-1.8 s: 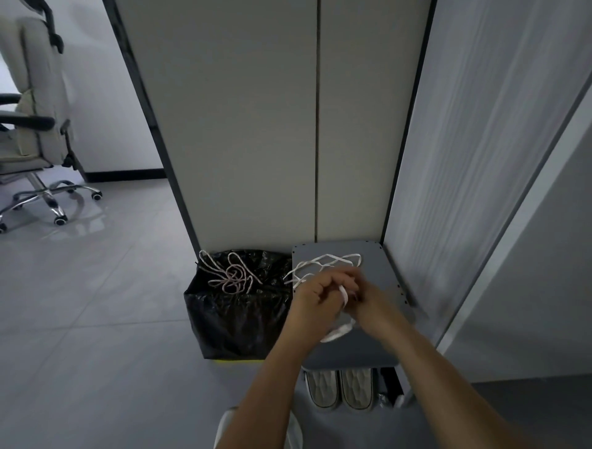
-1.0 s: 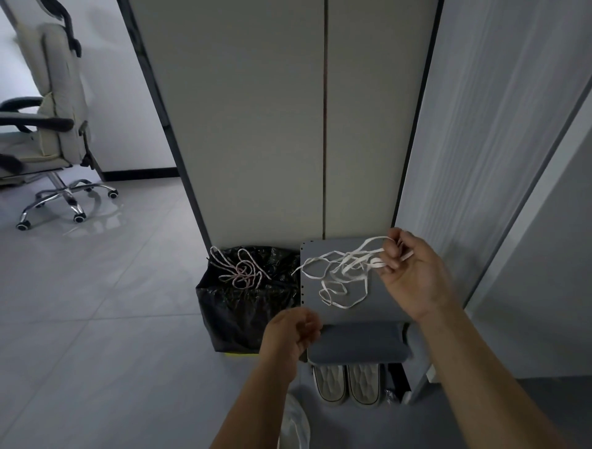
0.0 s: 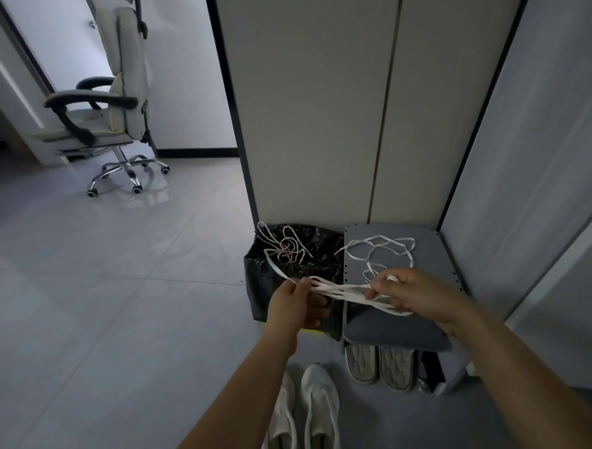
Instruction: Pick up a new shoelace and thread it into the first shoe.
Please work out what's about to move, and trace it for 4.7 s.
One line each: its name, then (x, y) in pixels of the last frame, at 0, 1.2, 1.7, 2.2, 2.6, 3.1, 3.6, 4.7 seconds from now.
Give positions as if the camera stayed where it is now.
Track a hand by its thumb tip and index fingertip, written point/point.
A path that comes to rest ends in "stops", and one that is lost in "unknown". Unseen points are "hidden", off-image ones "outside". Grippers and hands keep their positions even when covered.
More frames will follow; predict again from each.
flat white shoelace: (344, 293) (413, 362) (396, 355) (373, 354) outside outside (337, 427) outside
white sneaker with tan toe tip: (320, 409) (320, 409) (328, 408) (308, 359) outside outside hidden outside
left hand: (305, 279)/(315, 287) (314, 416)/(311, 414) (316, 411)/(316, 388) (302, 366)/(299, 372) outside outside outside outside
right hand: (368, 279)/(363, 297) (432, 248)/(413, 250) (402, 295)/(386, 302) (342, 272)/(336, 282) (276, 326)/(262, 337) outside/(287, 417) (348, 428)/(339, 413) outside

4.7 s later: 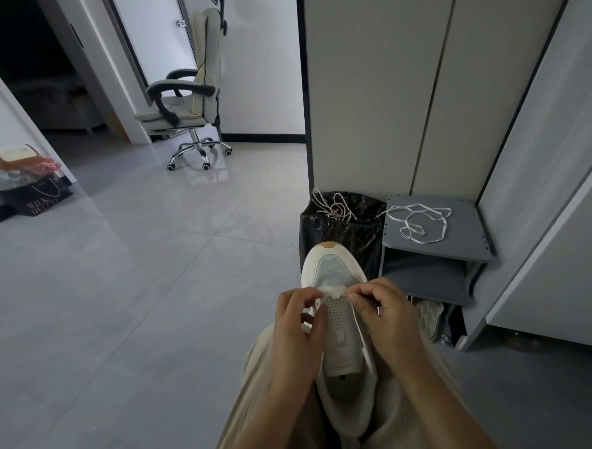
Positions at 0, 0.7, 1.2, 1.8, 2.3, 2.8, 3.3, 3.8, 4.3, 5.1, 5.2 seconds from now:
flat white shoelace: (345, 295) (347, 297) (377, 298) (379, 299) (379, 293) (375, 295) (374, 297) (373, 296) (373, 295) (356, 296) (353, 298)
white sneaker with tan toe tip: (340, 333) (344, 335) (363, 337) (369, 336) (367, 334) (367, 335) (369, 336) (367, 335) (366, 334) (358, 335) (358, 335)
left hand: (323, 305)/(326, 297) (334, 298)/(333, 287) (355, 296)/(355, 291) (360, 295)/(360, 288) (355, 292)/(358, 287) (355, 294)/(358, 289) (357, 296)/(359, 290) (356, 295)/(358, 289) (354, 294)/(356, 287) (319, 293)/(326, 292) (312, 294)/(320, 294)
right hand: (347, 293)/(345, 293) (349, 296)/(346, 293) (379, 298)/(379, 293) (382, 296)/(380, 294) (383, 291)/(382, 291) (380, 295)/(377, 293) (377, 296)/(375, 294) (378, 292)/(375, 293) (374, 296)/(374, 288) (370, 293)/(369, 299) (365, 292)/(364, 303)

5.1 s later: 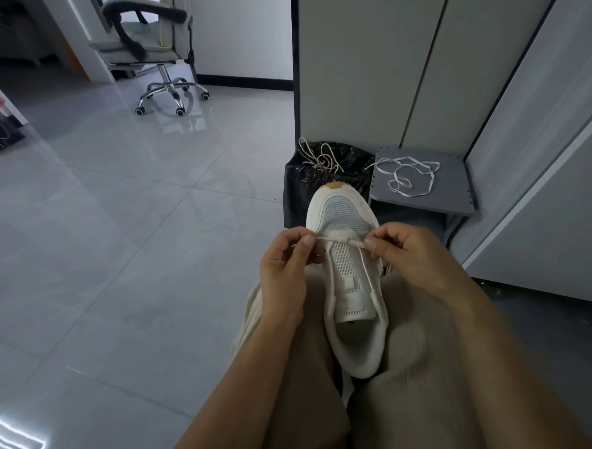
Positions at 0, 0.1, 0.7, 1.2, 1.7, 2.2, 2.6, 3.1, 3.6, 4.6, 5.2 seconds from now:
flat white shoelace: (346, 241) (343, 243) (345, 237) (342, 240) (309, 246) (350, 237) (330, 240) (348, 234) (335, 238) (346, 237) (347, 237)
left hand: (307, 238)/(315, 237) (299, 239)/(309, 239) (282, 229)/(284, 220) (312, 228)/(313, 247) (225, 260)/(223, 270) (326, 231)/(319, 250) (242, 236)/(250, 242) (299, 232)/(302, 240) (292, 226)/(295, 232) (318, 236)/(320, 248) (315, 239)/(320, 253)
right hand: (360, 239)/(359, 244) (355, 237)/(353, 248) (360, 225)/(355, 240) (359, 228)/(360, 242) (367, 213)/(367, 240) (372, 216)/(371, 242) (362, 232)/(359, 248) (364, 218)/(358, 240) (366, 232)/(363, 250) (380, 234)/(368, 246) (389, 230)/(370, 238)

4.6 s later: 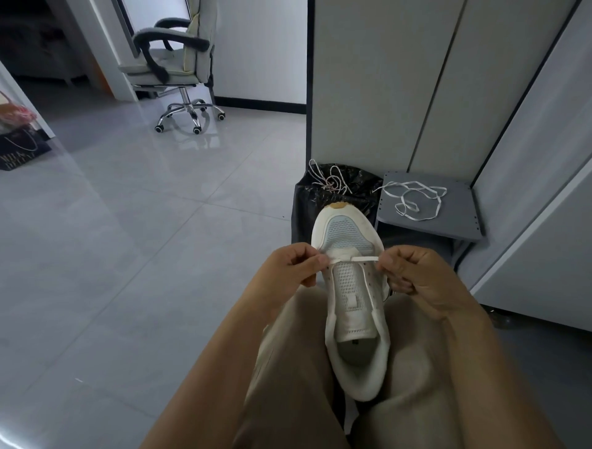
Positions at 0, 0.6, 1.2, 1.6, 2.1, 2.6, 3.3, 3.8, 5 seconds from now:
flat white shoelace: (353, 259) (354, 259) (347, 262) (343, 261) (333, 263) (319, 261) (346, 256) (348, 249) (342, 231)
white sneaker with tan toe tip: (352, 300) (352, 300) (352, 300) (352, 300) (352, 300) (352, 300) (352, 300) (352, 300) (343, 246)
left hand: (326, 256)/(328, 268) (323, 259)/(327, 274) (313, 265)/(317, 273) (308, 265)/(308, 274) (298, 264)/(295, 274) (280, 261)/(281, 270) (277, 251)/(282, 255) (305, 181)/(305, 182) (352, 167)/(341, 157)
right hand: (385, 257)/(374, 268) (394, 254)/(376, 261) (386, 265)/(374, 265) (377, 248)/(370, 260) (367, 261)/(362, 263) (349, 251)/(351, 256) (397, 231)/(399, 249) (386, 196)/(387, 196) (372, 170)/(373, 173)

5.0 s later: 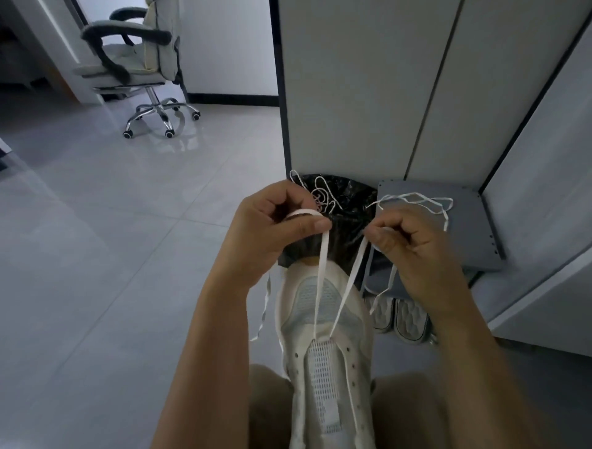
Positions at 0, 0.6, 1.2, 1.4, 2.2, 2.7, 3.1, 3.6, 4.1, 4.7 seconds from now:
flat white shoelace: (326, 335) (334, 330) (329, 374) (342, 377) (330, 384) (370, 372) (344, 376) (315, 346) (352, 366) (331, 371)
white sneaker with tan toe tip: (327, 370) (337, 348) outside outside outside outside stops
left hand: (334, 233)/(315, 219) (318, 213)/(305, 216) (291, 354)/(280, 348) (312, 393)/(305, 341) (297, 375)/(298, 379) (329, 371)/(329, 356) (301, 329)/(308, 331) (244, 303)/(261, 296) (341, 388)/(337, 368) (341, 416)/(349, 333)
right hand: (365, 226)/(366, 230) (377, 234)/(368, 245) (378, 383)/(377, 388) (337, 394)/(349, 393) (343, 390)/(354, 402) (413, 376)/(412, 393) (401, 448)/(389, 423) (379, 370)/(368, 390) (352, 362)/(341, 378) (326, 371)/(318, 420)

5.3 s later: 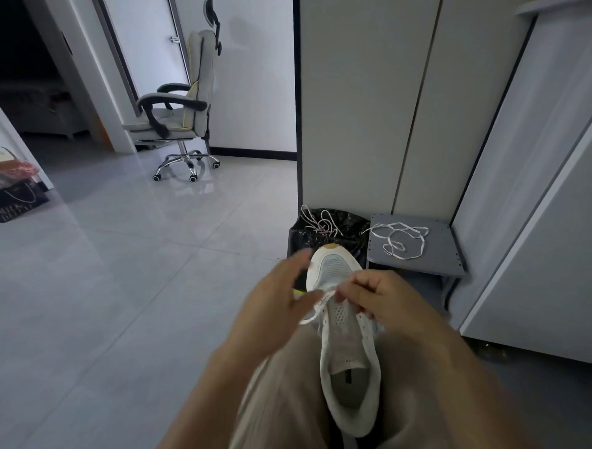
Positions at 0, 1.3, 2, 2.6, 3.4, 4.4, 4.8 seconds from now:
flat white shoelace: (324, 301) (354, 296) (351, 301) (355, 295) (338, 296) (343, 295) (358, 296)
left hand: (318, 287)/(316, 248) (345, 297)/(351, 295) (348, 308)/(357, 313) (351, 295)/(357, 293) (309, 296)/(317, 308) (298, 288)/(310, 300) (303, 290)/(315, 304)
right hand: (336, 282)/(335, 301) (361, 302)/(357, 293) (359, 302)/(356, 295) (364, 293)/(362, 296) (360, 302)/(364, 293) (365, 297)/(369, 302) (401, 283)/(401, 272)

